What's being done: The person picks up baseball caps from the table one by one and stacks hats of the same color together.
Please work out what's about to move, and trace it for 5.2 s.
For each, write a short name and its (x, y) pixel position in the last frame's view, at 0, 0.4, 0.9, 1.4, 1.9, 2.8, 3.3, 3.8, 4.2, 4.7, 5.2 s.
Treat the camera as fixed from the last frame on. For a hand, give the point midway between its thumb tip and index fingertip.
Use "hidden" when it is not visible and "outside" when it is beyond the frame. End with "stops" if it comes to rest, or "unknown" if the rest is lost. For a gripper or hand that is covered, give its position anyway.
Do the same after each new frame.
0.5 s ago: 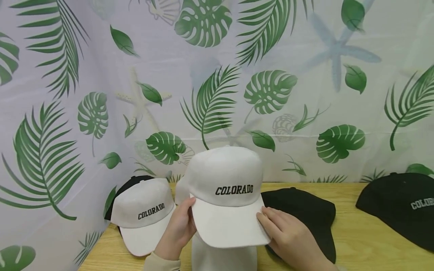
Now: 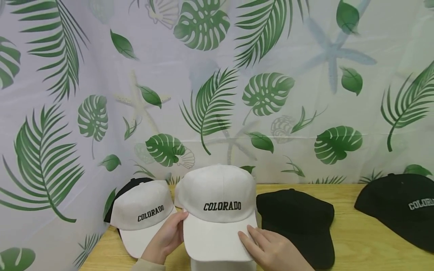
white Colorado baseball cap: (219, 210) (220, 218) (221, 229) (222, 233) stops
left hand: (200, 208) (204, 218) (202, 228) (203, 232) (202, 233) (204, 238) (205, 239) (205, 241) (206, 241) (193, 221) (161, 218)
right hand: (244, 239) (241, 246) (239, 255) (241, 259) (241, 261) (255, 248) (253, 246) (255, 248) stops

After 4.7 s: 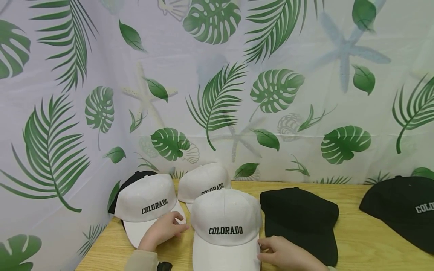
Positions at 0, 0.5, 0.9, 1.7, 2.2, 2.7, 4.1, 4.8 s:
white Colorado baseball cap: (150, 209) (150, 209) (150, 209) (151, 204) (151, 198) (151, 182) (233, 216) (221, 220)
left hand: (196, 216) (165, 212) (148, 218) (146, 217) (143, 202) (141, 191) (207, 208) (200, 207)
right hand: (262, 246) (260, 244) (259, 244) (259, 248) (260, 249) (261, 248) (272, 193) (257, 196)

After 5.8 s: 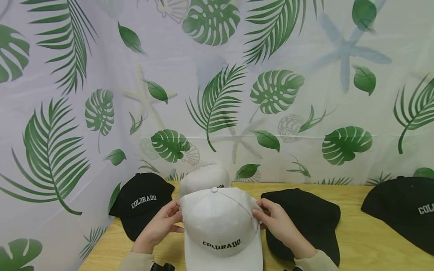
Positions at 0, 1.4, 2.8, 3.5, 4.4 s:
left hand: (196, 203) (199, 218) (200, 231) (213, 240) (205, 192)
right hand: (255, 203) (262, 218) (264, 224) (258, 232) (237, 268)

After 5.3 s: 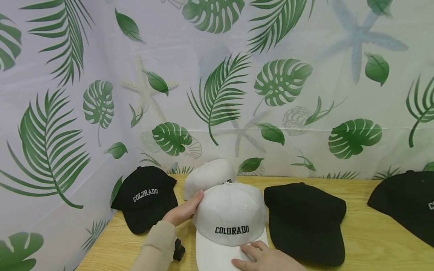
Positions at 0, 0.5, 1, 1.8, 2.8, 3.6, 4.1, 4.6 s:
white Colorado baseball cap: (209, 177) (209, 177) (210, 177) (211, 177) (217, 175) (212, 173) (208, 170) (188, 148)
left hand: (212, 186) (200, 187) (195, 184) (192, 183) (200, 182) (201, 165) (194, 155) (168, 143)
right hand: (241, 265) (253, 253) (263, 234) (263, 234) (263, 234) (263, 235) (262, 241) (262, 242)

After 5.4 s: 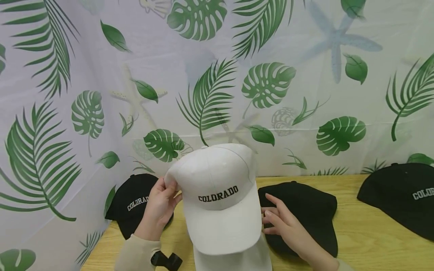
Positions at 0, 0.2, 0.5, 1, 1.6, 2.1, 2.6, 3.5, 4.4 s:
white Colorado baseball cap: (217, 194) (222, 203) (227, 214) (226, 223) (225, 229) (226, 227) (227, 225) (228, 219) (226, 218)
left hand: (186, 175) (194, 181) (200, 189) (203, 200) (199, 212) (200, 213) (204, 220) (213, 204) (243, 250)
right hand: (266, 197) (267, 196) (265, 198) (263, 207) (256, 212) (257, 214) (257, 216) (254, 209) (249, 170)

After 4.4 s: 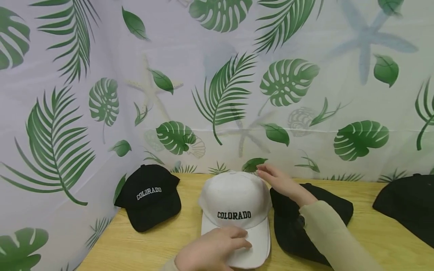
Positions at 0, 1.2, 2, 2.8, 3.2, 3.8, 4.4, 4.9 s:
left hand: (251, 250) (255, 250) (211, 218) (214, 224) (214, 227) (213, 211) (224, 197) (226, 197)
right hand: (261, 169) (251, 170) (269, 214) (270, 225) (268, 231) (265, 217) (250, 196) (250, 197)

